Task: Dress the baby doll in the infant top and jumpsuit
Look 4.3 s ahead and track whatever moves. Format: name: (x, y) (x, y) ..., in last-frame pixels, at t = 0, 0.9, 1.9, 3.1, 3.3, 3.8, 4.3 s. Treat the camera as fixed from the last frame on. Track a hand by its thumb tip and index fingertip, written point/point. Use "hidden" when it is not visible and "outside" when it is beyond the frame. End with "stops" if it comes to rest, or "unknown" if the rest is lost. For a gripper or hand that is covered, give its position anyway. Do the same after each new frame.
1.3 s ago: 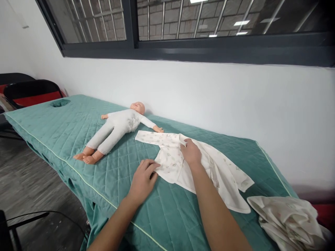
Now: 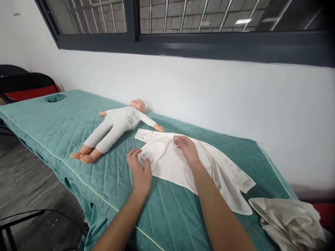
left hand: (146, 158)/(142, 151) (157, 161)/(159, 153) (159, 163)/(164, 158) (167, 172)/(176, 166) (182, 166)/(185, 161) (178, 143)/(176, 134) (175, 143)/(176, 137)
right hand: (178, 140)/(176, 138) (169, 146)/(173, 138) (236, 169)/(240, 171) (193, 150)/(201, 146) (193, 150)/(200, 146) (199, 150)/(205, 143) (202, 152)/(206, 144)

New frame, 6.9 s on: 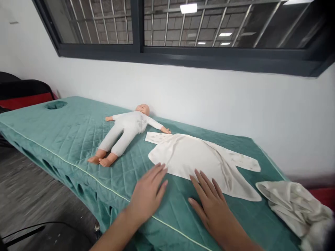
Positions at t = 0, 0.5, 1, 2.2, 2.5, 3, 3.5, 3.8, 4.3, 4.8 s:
baby doll: (128, 125) (130, 124) (131, 123) (200, 153) (200, 154) (203, 157) (213, 159) (209, 158) (210, 158) (206, 157)
white patterned infant top: (195, 159) (195, 159) (195, 159) (195, 159) (225, 174) (174, 163) (182, 162) (181, 162) (183, 162) (179, 161)
left hand: (165, 182)/(169, 169) (124, 126)/(120, 123) (124, 119)/(127, 124) (196, 150)/(190, 152) (177, 146)/(176, 143) (172, 140)/(172, 142) (164, 138)/(166, 137) (167, 137)/(169, 138) (175, 139)/(174, 141) (170, 138)/(168, 140)
right hand: (190, 200)/(188, 176) (150, 116)/(156, 112) (139, 107)/(143, 109) (207, 130)/(209, 127) (193, 129)/(192, 125) (175, 136)/(175, 132) (181, 140)/(179, 138) (181, 141)/(181, 140) (184, 137)/(182, 130) (230, 147)/(228, 148)

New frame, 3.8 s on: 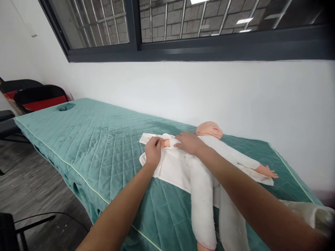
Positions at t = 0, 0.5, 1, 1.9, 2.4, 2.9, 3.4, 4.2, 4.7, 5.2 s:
baby doll: (208, 165) (208, 165) (208, 163) (198, 157) (202, 161) (194, 158) (194, 157) (196, 159) (198, 160) (203, 162)
white patterned infant top: (175, 167) (177, 167) (174, 166) (176, 153) (183, 145) (185, 154) (186, 156) (181, 156) (180, 155) (209, 166)
left hand: (160, 139)/(162, 140) (169, 141)/(169, 143) (164, 140)/(163, 142) (184, 132)/(182, 137) (205, 155)/(203, 154) (169, 178)/(173, 167) (172, 188)/(179, 182) (167, 180)/(168, 168) (164, 181)/(166, 179) (186, 159)/(195, 156)
right hand: (175, 144)/(177, 142) (178, 139)/(177, 132) (233, 153)/(232, 154) (217, 152)/(216, 145) (212, 151)/(212, 145) (212, 151)/(212, 146) (212, 151)/(212, 146) (211, 154)/(216, 148) (212, 156)/(216, 150) (242, 151)/(236, 157)

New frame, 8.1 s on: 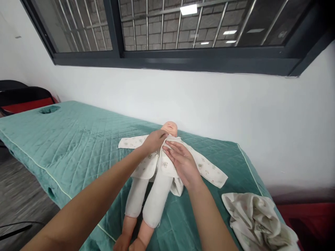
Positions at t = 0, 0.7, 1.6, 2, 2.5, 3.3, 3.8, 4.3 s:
baby doll: (159, 157) (159, 157) (159, 157) (159, 157) (159, 157) (159, 157) (159, 157) (165, 153)
white patterned infant top: (163, 158) (159, 155) (154, 156) (158, 156) (158, 156) (156, 158) (157, 156) (165, 151)
right hand: (171, 149)/(173, 142) (164, 156)/(169, 161) (156, 162)/(159, 146) (167, 187)/(173, 169) (175, 186)/(176, 187) (177, 196)/(179, 203) (191, 166)/(184, 167) (192, 149)/(188, 143)

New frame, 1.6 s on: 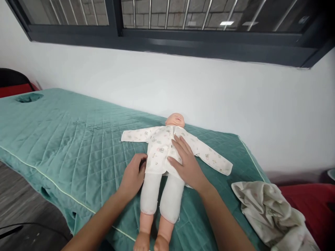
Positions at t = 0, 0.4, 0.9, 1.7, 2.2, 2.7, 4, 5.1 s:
baby doll: (167, 151) (167, 151) (167, 151) (167, 151) (167, 151) (174, 146) (170, 145) (170, 145)
white patterned infant top: (167, 150) (169, 150) (170, 150) (169, 152) (169, 150) (173, 144) stops
left hand: (145, 162)/(149, 157) (145, 171)/(149, 162) (146, 171)/(148, 170) (137, 172)/(139, 173) (146, 144)/(150, 144) (152, 127)/(157, 126) (122, 128)/(121, 125) (151, 164)/(154, 156)
right hand: (169, 157)/(171, 140) (184, 182)/(188, 163) (189, 180)/(190, 180) (193, 189)/(196, 196) (205, 159)/(196, 160) (202, 142)/(197, 136) unknown

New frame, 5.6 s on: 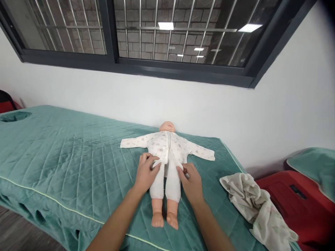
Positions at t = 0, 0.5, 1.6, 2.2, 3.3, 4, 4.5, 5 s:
white patterned footed jumpsuit: (256, 206) (256, 206) (217, 190) (208, 193) (160, 166) (131, 181) (188, 216) (155, 198)
right hand: (179, 167)/(179, 170) (205, 172)/(206, 174) (242, 206)/(227, 187) (214, 178)/(209, 175) (195, 168)/(197, 138) (229, 185)/(230, 201) (234, 166)/(253, 172) (195, 139)/(191, 153)

